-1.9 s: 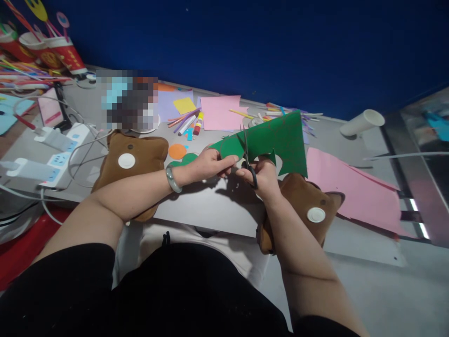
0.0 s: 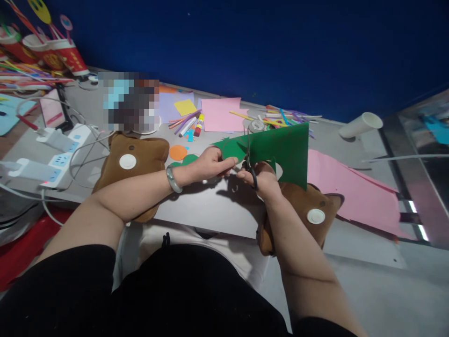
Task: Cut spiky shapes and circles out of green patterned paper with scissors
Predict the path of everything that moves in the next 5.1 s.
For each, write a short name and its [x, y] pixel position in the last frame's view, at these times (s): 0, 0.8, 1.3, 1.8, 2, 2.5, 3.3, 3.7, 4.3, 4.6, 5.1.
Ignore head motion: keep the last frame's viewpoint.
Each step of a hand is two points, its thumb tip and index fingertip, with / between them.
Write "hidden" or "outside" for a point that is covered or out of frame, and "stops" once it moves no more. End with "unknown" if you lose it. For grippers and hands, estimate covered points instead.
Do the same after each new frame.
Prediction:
black-handled scissors: [249, 163] [250, 163] [250, 163] [249, 163] [244, 162] [258, 159] [244, 166] [246, 166] stops
green paper sheet: [274, 147] [273, 148] [273, 151] [273, 146] [258, 118] [228, 136] [242, 138] [243, 139] [244, 142] [246, 141] [251, 145]
left hand: [238, 159]/[224, 175] [239, 158]/[218, 172] [239, 159]/[216, 170] [238, 153]/[221, 169] [229, 132]/[221, 149] [226, 137]/[215, 139] [228, 129]/[222, 136] [231, 134]/[226, 143] [236, 144]/[229, 149] [234, 145]/[227, 152] [233, 150]/[229, 157]

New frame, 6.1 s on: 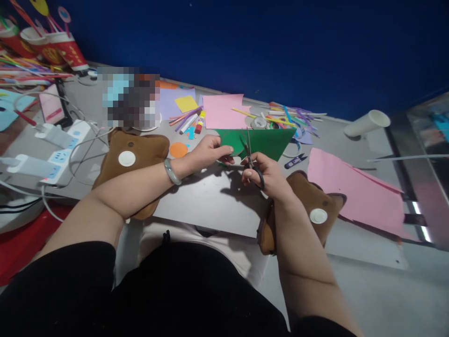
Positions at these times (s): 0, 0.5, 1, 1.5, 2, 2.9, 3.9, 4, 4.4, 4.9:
left hand: [233, 149]/[230, 155] [238, 147]/[226, 153] [238, 147]/[224, 151] [245, 148]/[222, 154] [243, 148]/[223, 154] [238, 149]/[226, 156] [234, 153]/[219, 160] [234, 153]/[219, 159] [233, 153]/[218, 159] [232, 152]/[224, 162]

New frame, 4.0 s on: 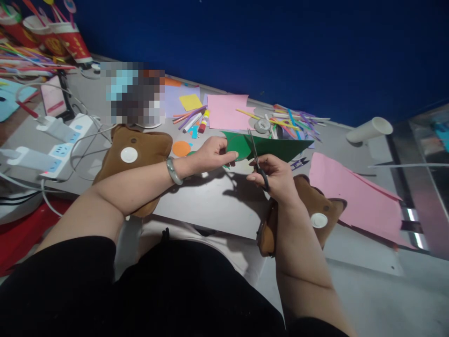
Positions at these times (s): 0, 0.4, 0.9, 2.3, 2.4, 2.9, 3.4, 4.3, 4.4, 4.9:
green paper sheet: [267, 147] [267, 147] [267, 148] [262, 150] [261, 150] [258, 151] stops

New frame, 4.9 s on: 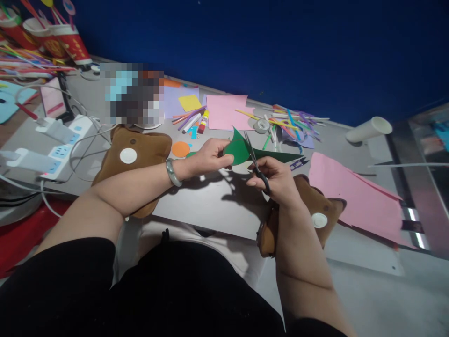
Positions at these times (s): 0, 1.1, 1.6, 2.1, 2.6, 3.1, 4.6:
left hand: [230, 159]/[226, 162] [239, 148]/[229, 153] [239, 153]/[229, 158] [239, 153]/[230, 159] [240, 155]/[230, 161] [238, 154]/[229, 159] [236, 155]/[228, 162]

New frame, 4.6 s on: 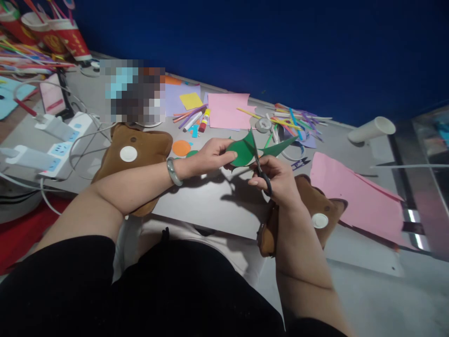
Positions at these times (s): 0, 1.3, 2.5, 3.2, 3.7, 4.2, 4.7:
left hand: [237, 154]/[229, 161] [243, 154]/[230, 159] [244, 153]/[230, 159] [242, 151]/[227, 157] [248, 161]/[230, 159] stops

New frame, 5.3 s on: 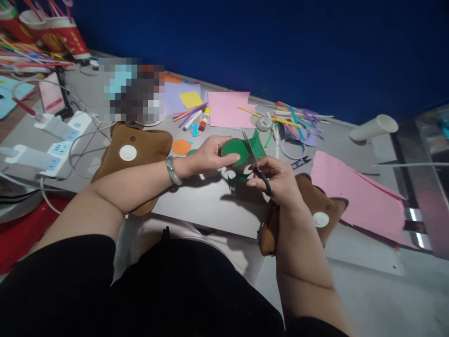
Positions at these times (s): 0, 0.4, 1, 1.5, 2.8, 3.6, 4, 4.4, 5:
black-handled scissors: [256, 165] [256, 164] [255, 164] [256, 165] [254, 167] [255, 166] [255, 166] [264, 158] [258, 160]
left hand: [247, 160]/[226, 158] [248, 157]/[228, 158] [245, 159]/[225, 158] [244, 157]/[227, 157] [240, 162]/[231, 162] [240, 161]/[226, 160] [240, 161]/[228, 160] [244, 152]/[232, 154] [246, 151]/[236, 149]
right hand: [243, 187]/[253, 172] [242, 185]/[253, 171] [241, 186]/[253, 170] [242, 187]/[253, 172] [240, 188]/[250, 170] [241, 185]/[252, 172] [242, 185]/[252, 173] [247, 171]/[259, 163] [242, 176]/[253, 163]

